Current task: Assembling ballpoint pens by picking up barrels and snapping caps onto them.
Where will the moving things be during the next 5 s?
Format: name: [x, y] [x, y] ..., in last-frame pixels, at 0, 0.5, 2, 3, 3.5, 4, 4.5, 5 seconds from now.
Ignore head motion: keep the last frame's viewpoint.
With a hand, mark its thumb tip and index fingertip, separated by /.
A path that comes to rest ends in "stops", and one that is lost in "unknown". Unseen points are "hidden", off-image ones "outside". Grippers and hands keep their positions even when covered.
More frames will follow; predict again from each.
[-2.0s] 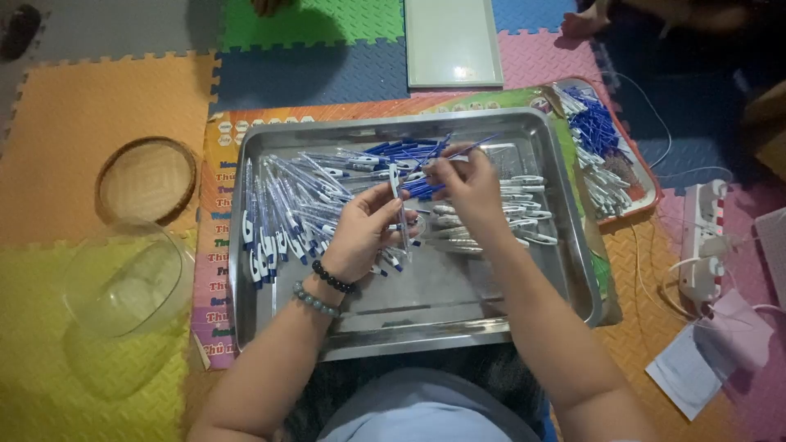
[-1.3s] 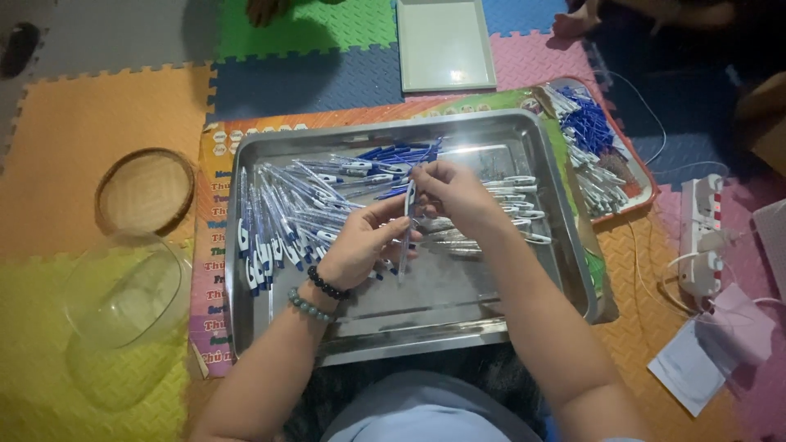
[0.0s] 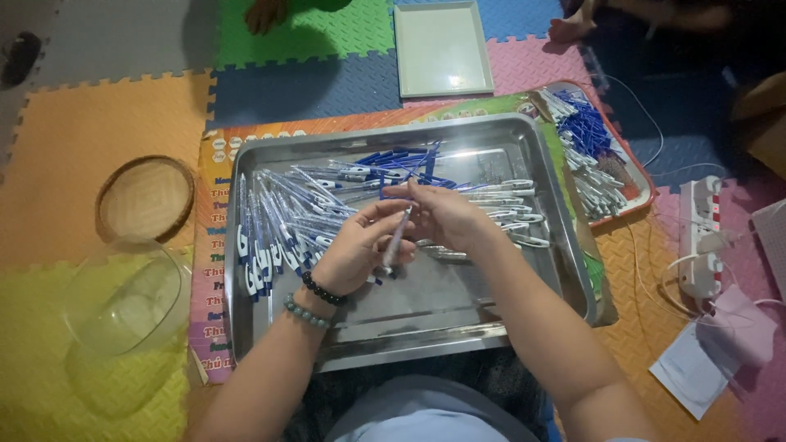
clear pen barrel with white clip: [397, 238] [364, 227] hidden hidden hidden hidden hidden hidden
blue ink refill: hidden [410, 190] [483, 143] [448, 148] [438, 161] [467, 142] [415, 168] [417, 171]
left hand: [402, 217]/[405, 203] [377, 202]/[383, 197] [465, 256]/[467, 263] [354, 191]/[356, 180] [345, 183]/[352, 185] [367, 186]/[371, 184] [360, 184]/[369, 183] [363, 165]/[373, 148]
right hand: [412, 179]/[391, 187] [423, 167]/[412, 166] [472, 144]/[468, 148] [435, 155]/[433, 153] [425, 177]/[428, 176] [452, 153]/[451, 153] [426, 173]/[424, 170] [418, 177]/[416, 174]

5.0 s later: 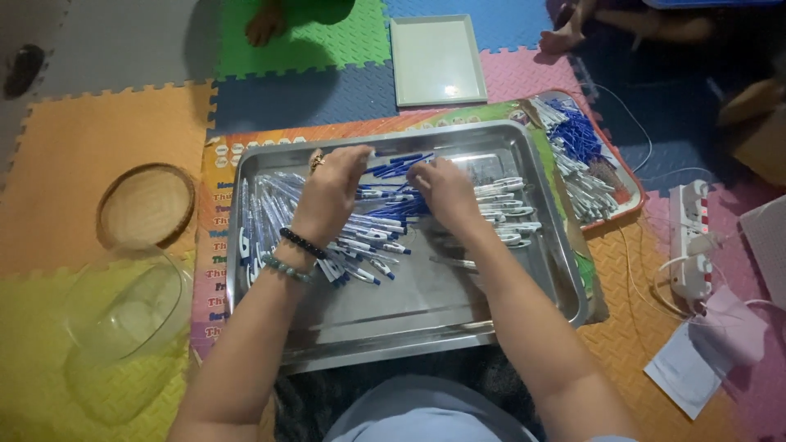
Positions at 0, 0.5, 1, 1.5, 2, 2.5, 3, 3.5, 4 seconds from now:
clear pen barrel with white clip: [367, 156] [382, 197] [384, 211] [388, 213] [391, 212] [390, 212] [389, 211] [390, 211] [399, 213]
blue ink refill: [415, 174] [470, 148] [427, 147] [421, 170] [426, 171] [425, 177] [420, 185] [429, 171] [436, 170]
left hand: [361, 168]/[371, 151] [380, 192]/[384, 177] [384, 206]/[379, 184] [388, 209]/[385, 187] [389, 211]/[389, 189] [388, 210]/[389, 188] [387, 208]/[384, 187] [388, 209]/[391, 191] [401, 216]/[399, 190]
right hand: [416, 180]/[414, 177] [471, 163]/[474, 160] [420, 167]/[417, 175] [399, 184]/[401, 178] [398, 189]/[401, 183] [395, 200]/[401, 192] [393, 200]/[398, 193] [417, 180]/[421, 166] [417, 174]/[415, 177]

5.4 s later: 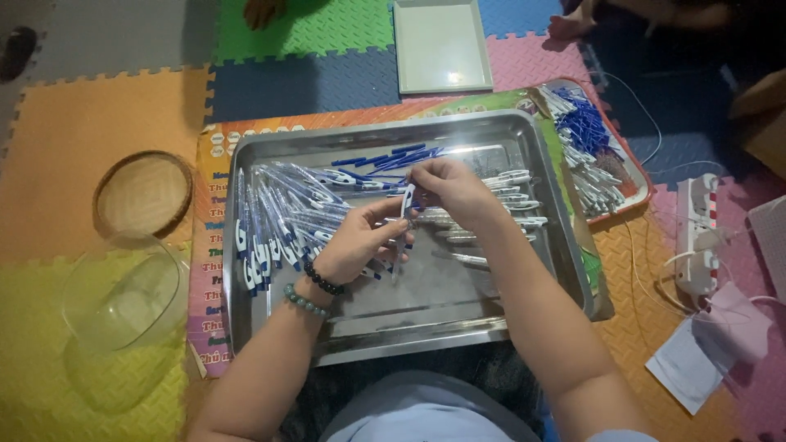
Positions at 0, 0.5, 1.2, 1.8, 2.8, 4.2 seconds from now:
clear pen barrel with white clip: [403, 221] [403, 230] [397, 229] [366, 212] [352, 203] [351, 211]
blue ink refill: hidden hidden hidden hidden [409, 183] [434, 161]
left hand: [406, 226]/[410, 201] [406, 230]/[409, 204] [398, 217]/[394, 186] [376, 192]/[381, 190] [361, 189]/[367, 193] [365, 193]/[362, 198]
right hand: [410, 170]/[408, 178] [416, 167]/[412, 171] [418, 161]/[415, 155] [420, 165]/[412, 179] [422, 165]/[416, 173] [460, 149]/[454, 155]

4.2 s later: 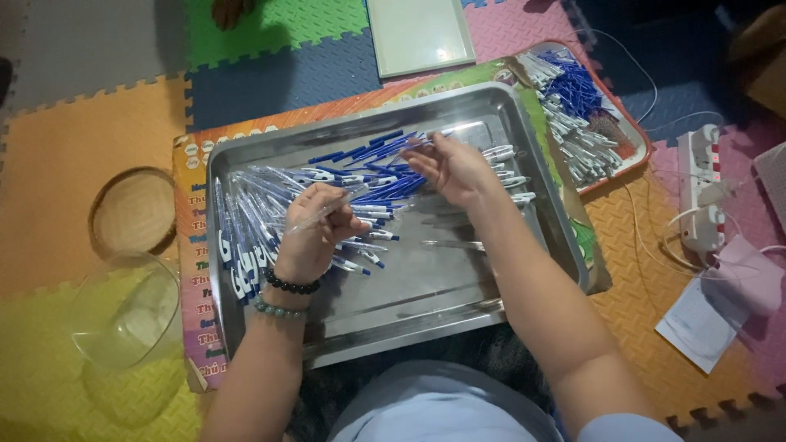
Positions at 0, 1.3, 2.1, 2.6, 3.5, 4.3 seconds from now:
clear pen barrel with white clip: hidden hidden hidden [362, 179] [375, 196] [373, 197]
blue ink refill: [411, 149] [520, 98] [465, 116] [464, 118] [403, 155] [410, 158]
left hand: [338, 190]/[336, 195] [486, 224]/[492, 185] [368, 180]/[368, 184] [357, 183]/[366, 176] [376, 192]/[377, 167] [372, 194]/[376, 169]
right hand: [436, 133]/[431, 140] [531, 85]/[520, 92] [441, 129]/[446, 118] [438, 125]/[444, 124] [379, 175]/[390, 162] [375, 179]/[388, 166]

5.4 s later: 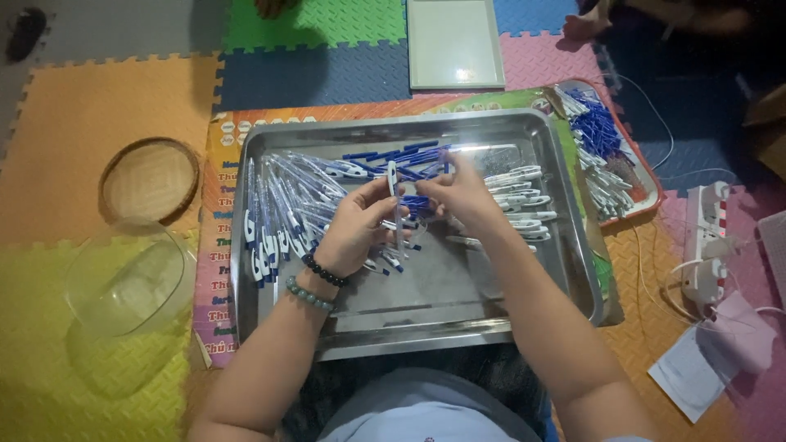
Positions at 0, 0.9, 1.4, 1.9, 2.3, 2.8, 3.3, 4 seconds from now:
clear pen barrel with white clip: [397, 206] [413, 230] [413, 233] [401, 222] [386, 201] [377, 223] [376, 225] [410, 233]
blue ink refill: hidden hidden hidden hidden hidden [415, 174] [432, 172] [533, 130]
left hand: [396, 199]/[398, 178] [415, 225]/[423, 200] [416, 227]/[424, 200] [403, 212]/[394, 178] [388, 187]/[396, 188] [388, 196]/[390, 190] [395, 200]/[396, 192] [420, 234]/[419, 192]
right hand: [414, 184]/[444, 155] [434, 157]/[423, 162] [441, 150]/[436, 145] [420, 163]/[403, 161] [407, 186]/[396, 184] [417, 172]/[413, 160] [436, 160]/[431, 158] [525, 131]/[523, 130]

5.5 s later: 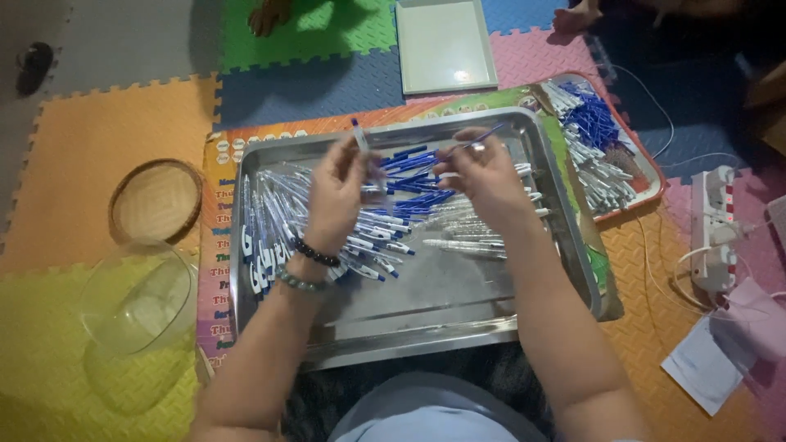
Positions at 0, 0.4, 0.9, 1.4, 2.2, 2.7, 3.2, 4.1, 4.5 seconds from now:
clear pen barrel with white clip: [367, 157] [395, 205] [394, 207] [395, 208] [393, 207] [394, 207] [368, 198] [397, 222] [398, 224]
blue ink refill: [474, 141] [429, 161] [425, 168] [427, 172] [428, 173] [422, 180] [442, 157] hidden hidden
left hand: [365, 151]/[366, 131] [391, 202]/[393, 178] [393, 203]/[395, 179] [394, 207]/[396, 180] [394, 206]/[395, 181] [395, 208]/[393, 180] [373, 197]/[369, 172] [402, 228]/[402, 204] [401, 229]/[405, 207]
right hand: [458, 147]/[463, 135] [409, 177]/[413, 172] [403, 185]/[413, 175] [402, 188]/[408, 182] [397, 190]/[405, 183] [399, 193]/[401, 187] [433, 155]/[426, 163] [410, 170]/[412, 178] [425, 160]/[412, 160]

